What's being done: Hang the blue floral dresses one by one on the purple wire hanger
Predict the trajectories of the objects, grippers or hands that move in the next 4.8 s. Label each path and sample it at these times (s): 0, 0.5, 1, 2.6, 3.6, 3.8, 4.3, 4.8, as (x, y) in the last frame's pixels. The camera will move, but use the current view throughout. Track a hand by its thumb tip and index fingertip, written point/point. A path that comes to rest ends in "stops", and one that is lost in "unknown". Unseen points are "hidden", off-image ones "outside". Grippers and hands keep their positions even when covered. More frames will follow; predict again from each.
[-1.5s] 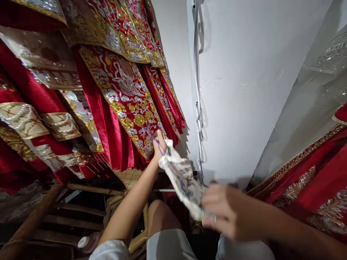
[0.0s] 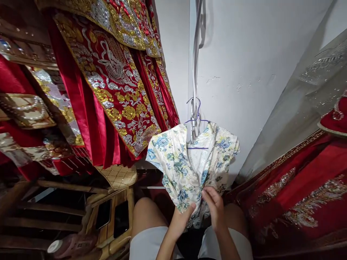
blue floral dress: (190, 170) (192, 170) (194, 167) (201, 168) (206, 167) (203, 186) (193, 199) (195, 194)
left hand: (194, 203)/(193, 194) (198, 204)/(194, 195) (189, 196)/(187, 190) (198, 163)/(200, 155) (172, 171)/(172, 164) (177, 167)/(178, 164) (195, 167)/(197, 171) (189, 191)/(189, 185)
right hand: (204, 188)/(204, 191) (209, 188)/(214, 202) (203, 191)/(201, 202) (205, 139)/(204, 146) (211, 185)/(211, 195) (205, 193)/(208, 205) (207, 172)/(193, 182) (197, 170)/(188, 162)

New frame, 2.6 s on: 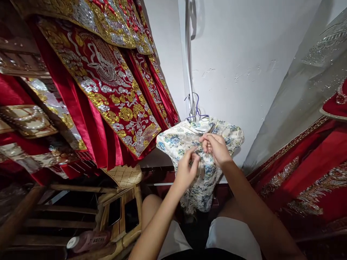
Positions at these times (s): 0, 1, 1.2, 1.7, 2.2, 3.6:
blue floral dress: (201, 165) (207, 163) (205, 182) (194, 196) (196, 190) (192, 166)
left hand: (198, 160)/(200, 151) (174, 169)/(174, 163) (178, 164)/(179, 162) (194, 164)/(196, 168) (191, 187)/(191, 181) (173, 130)/(175, 129)
right hand: (202, 136)/(202, 143) (213, 180)/(213, 190) (207, 189)/(211, 200) (207, 169)/(194, 178) (197, 167)/(187, 160) (209, 157)/(206, 149)

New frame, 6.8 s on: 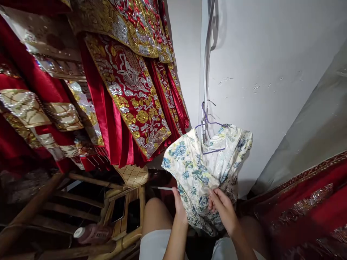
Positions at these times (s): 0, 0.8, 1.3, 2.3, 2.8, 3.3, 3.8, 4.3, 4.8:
blue floral dress: (205, 173) (197, 170) (203, 167) (210, 175) (198, 163) (207, 183) (223, 218) (202, 190) (194, 183)
right hand: (209, 191)/(208, 200) (205, 191)/(204, 199) (202, 204)/(206, 215) (214, 145)/(212, 151) (206, 174)/(206, 183) (211, 202)/(211, 211) (223, 210)/(215, 203) (217, 155)/(209, 145) (226, 163)/(215, 154)

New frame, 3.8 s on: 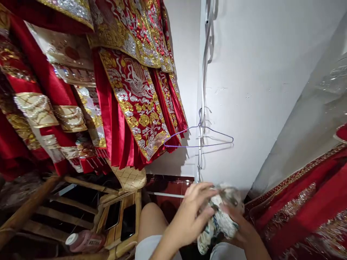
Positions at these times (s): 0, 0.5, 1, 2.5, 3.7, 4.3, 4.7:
blue floral dress: (220, 215) (199, 190) (192, 184) (201, 178) (196, 173) (198, 173) (205, 171)
purple wire hanger: (200, 136) (200, 136) (200, 136) (202, 132) (212, 136) (200, 135) (200, 135)
left hand: (214, 209)/(221, 193) (184, 193)/(171, 198) (169, 164)/(165, 165) (161, 142)/(165, 143) unknown
right hand: (219, 209)/(212, 203) (213, 158)/(206, 148) (222, 165)/(212, 156) (248, 147)/(237, 147) (228, 161)/(232, 143) (211, 189)/(212, 181) (216, 199)/(218, 212)

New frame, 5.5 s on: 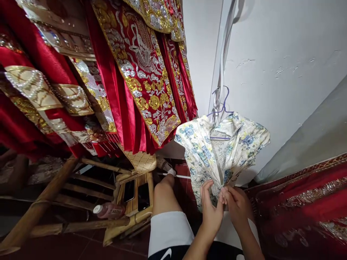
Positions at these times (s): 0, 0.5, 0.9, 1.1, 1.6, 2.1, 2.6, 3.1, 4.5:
blue floral dress: (217, 155) (212, 153) (219, 156) (218, 152) (223, 151) (219, 163) (213, 207) (227, 201) (208, 163)
left hand: (218, 194)/(214, 184) (214, 192)/(213, 199) (218, 193)/(218, 197) (219, 170)/(222, 168) (205, 114)/(207, 119) (178, 156)/(179, 158) (216, 174)/(217, 179) (228, 177)/(230, 164) (187, 130)/(185, 131)
right hand: (220, 189)/(223, 203) (221, 178)/(217, 184) (234, 125)/(232, 126) (230, 135)/(227, 139) (229, 143)/(228, 151) (229, 181)/(226, 190) (226, 174)/(213, 181) (229, 157)/(217, 168) (235, 142)/(237, 145)

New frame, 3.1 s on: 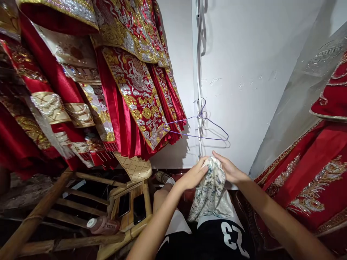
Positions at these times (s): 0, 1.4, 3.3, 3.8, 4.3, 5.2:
blue floral dress: (210, 189) (196, 161) (213, 180) (192, 148) (194, 162) (196, 160)
purple wire hanger: (196, 128) (196, 128) (204, 130) (200, 111) (201, 126) (201, 126)
left hand: (209, 167)/(212, 159) (176, 134)/(174, 136) (196, 137)/(193, 127) (201, 155)/(200, 151) unknown
right hand: (210, 152)/(201, 163) (216, 141)/(219, 144) (228, 168)/(209, 142) (225, 168)/(207, 165) (207, 170)/(207, 173) (202, 180)/(207, 185)

